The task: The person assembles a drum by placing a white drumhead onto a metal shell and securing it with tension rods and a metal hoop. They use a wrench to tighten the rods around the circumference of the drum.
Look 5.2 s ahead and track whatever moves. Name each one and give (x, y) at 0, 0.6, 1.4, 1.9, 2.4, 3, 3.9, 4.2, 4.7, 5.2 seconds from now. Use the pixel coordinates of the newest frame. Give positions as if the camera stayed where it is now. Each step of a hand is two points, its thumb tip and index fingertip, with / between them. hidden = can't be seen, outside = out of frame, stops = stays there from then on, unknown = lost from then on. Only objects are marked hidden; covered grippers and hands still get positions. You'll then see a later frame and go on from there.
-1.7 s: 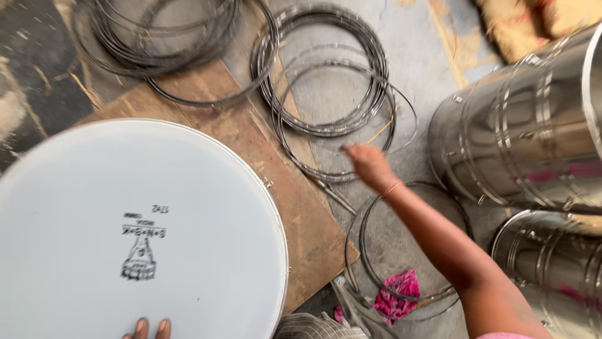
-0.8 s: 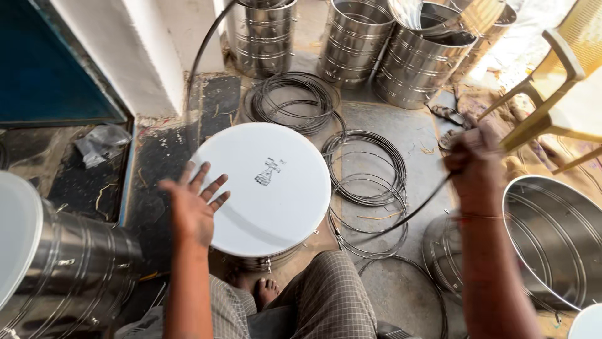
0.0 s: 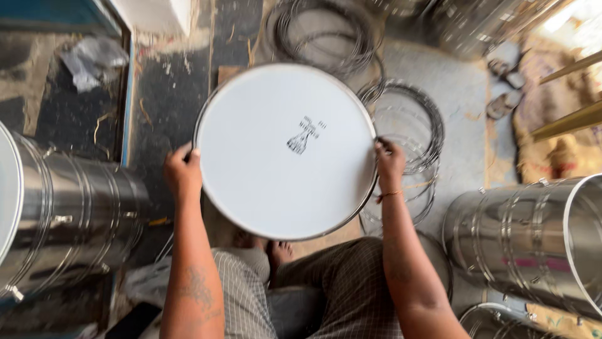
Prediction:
dark metal hoop: (286, 151) (288, 148) (286, 146) (289, 140) stops
hooked metal tension rod: hidden hidden hidden hidden hidden hidden hidden hidden (203, 122) (306, 122)
hooked metal tension rod: hidden hidden hidden hidden hidden hidden hidden hidden (200, 135) (265, 143)
left hand: (198, 152)/(190, 145) (202, 157)/(194, 150) (200, 155)/(193, 148) (199, 149)/(196, 146) (159, 246)/(151, 247) (167, 238)/(162, 235) (183, 258)/(184, 253) (176, 248)/(176, 242) (193, 135)/(193, 136) (302, 140)/(296, 134)
right hand: (378, 144)/(381, 138) (376, 143)/(380, 135) (375, 140)/(378, 134) (378, 133)/(378, 128) (401, 205)/(402, 206) (334, 250)/(338, 244) (227, 240)/(230, 231) (240, 244)/(241, 235) (336, 236)/(339, 229) (349, 249)/(352, 243)

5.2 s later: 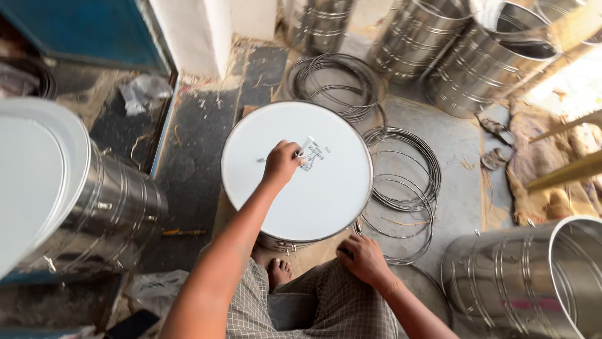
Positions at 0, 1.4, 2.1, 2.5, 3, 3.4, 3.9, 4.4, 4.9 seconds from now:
hooked metal tension rod: (306, 146) (328, 220) (332, 248) (329, 249) (320, 242) (311, 238) (348, 253) (381, 220) (412, 216)
hooked metal tension rod: (273, 159) (293, 161) stops
left hand: (302, 160)/(298, 155) (341, 218)/(331, 219) (346, 246)/(333, 246) (343, 252)/(331, 251) (332, 242)/(321, 240) (321, 241)/(312, 237) (343, 253)/(332, 249) (374, 237)/(367, 231) (293, 203)/(286, 202)
right hand: (337, 250)/(341, 247) (347, 272)/(352, 246) (340, 285)/(343, 273) (332, 290)/(337, 272) (328, 276)/(333, 258) (323, 282)/(326, 264) (362, 255)/(355, 243) (386, 226)/(382, 220) (416, 215)/(419, 214)

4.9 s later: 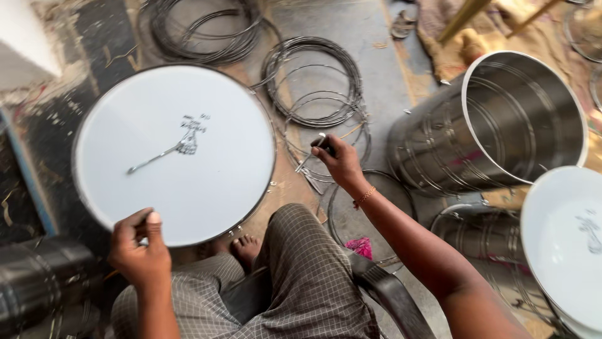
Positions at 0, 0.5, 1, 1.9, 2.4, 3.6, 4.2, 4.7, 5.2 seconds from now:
hooked metal tension rod: (310, 153) (283, 168) (280, 176) (283, 177) (283, 179) (268, 182) (271, 180) stops
left hand: (156, 214)/(149, 215) (135, 235)/(134, 239) (148, 232)/(144, 235) (287, 165)/(278, 161) (286, 167)/(274, 163) (265, 175)/(252, 175) (272, 172)/(257, 172) (269, 171)/(255, 173) (272, 169)/(257, 169)
right hand: (312, 152)/(317, 148) (282, 173)/(287, 168) (279, 181)/(284, 176) (288, 188)/(290, 183) (279, 190)/(283, 179) (263, 191)/(267, 180) (267, 196)/(268, 181) (268, 187)/(270, 171) (270, 194)/(272, 179)

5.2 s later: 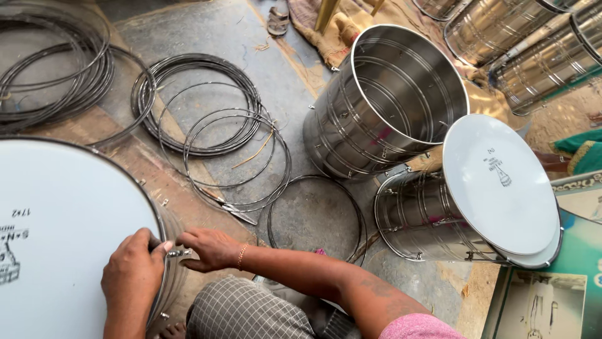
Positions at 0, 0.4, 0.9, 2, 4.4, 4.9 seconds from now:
hooked metal tension rod: (179, 252) (177, 255) (179, 254) (151, 276) stops
left hand: (169, 244)/(150, 252) (172, 246)/(154, 255) (173, 246)/(156, 254) (59, 274)/(53, 286) outside outside
right hand: (187, 264)/(183, 246) (180, 260)/(187, 246) (182, 262)/(186, 248) (94, 268)/(93, 260) outside outside

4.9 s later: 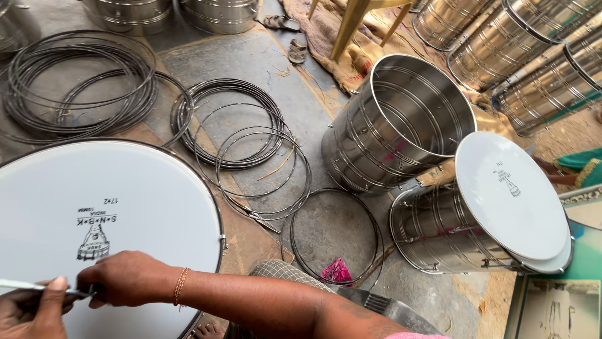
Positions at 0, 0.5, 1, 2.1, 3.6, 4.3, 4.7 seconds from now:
steel drum with white drumhead: (105, 231) (105, 231) (105, 231) (150, 229) (80, 257) (89, 239) (89, 239)
dark metal hoop: (105, 231) (105, 231) (105, 231) (148, 228) (78, 255) (90, 239) (90, 239)
hooked metal tension rod: (223, 241) (223, 241) (223, 241) (256, 221) (177, 141) stops
hooked metal tension rod: (42, 287) (36, 280) (28, 286) hidden (217, 142) (231, 197) (226, 205)
left hand: (58, 283)/(53, 291) (65, 275)/(59, 288) (57, 277)/(53, 292) outside/(33, 333) outside (188, 246)/(190, 247) (198, 221)/(195, 224)
right hand: (89, 309)/(87, 292) (91, 307)/(100, 283) (94, 297)/(99, 281) (264, 223)/(261, 222) (226, 151)/(218, 155) (226, 208)/(232, 202) (225, 215)/(229, 206)

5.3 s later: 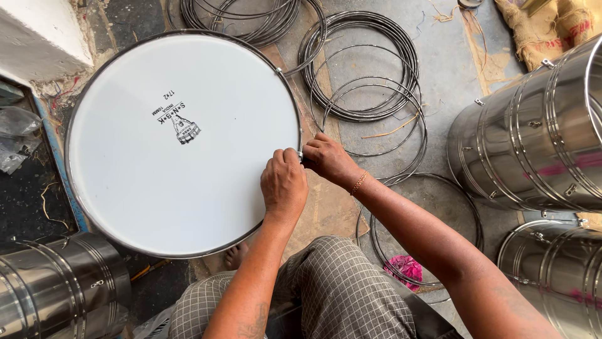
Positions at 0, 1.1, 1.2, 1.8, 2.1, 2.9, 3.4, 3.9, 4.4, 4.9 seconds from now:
hooked metal tension rod: (301, 155) (306, 168) (306, 167) (305, 167) (306, 167) (282, 167) (285, 170) (290, 173) stops
left hand: (298, 163)/(293, 159) (306, 155)/(294, 155) (306, 156)/(295, 158) (307, 156)/(295, 158) (308, 157)/(295, 159) (277, 161)/(260, 163) (271, 162)/(256, 167) (282, 163)/(269, 165) (292, 160)/(278, 160) (294, 157)/(280, 158)
right hand: (304, 164)/(310, 158) (312, 175)/(316, 174) (308, 177)/(312, 175) (304, 175)/(309, 165) (303, 175)/(310, 164) (282, 177)/(286, 155) (310, 145)/(310, 137) (291, 187)/(295, 167) (289, 178)/(290, 171) (290, 178)/(294, 169)

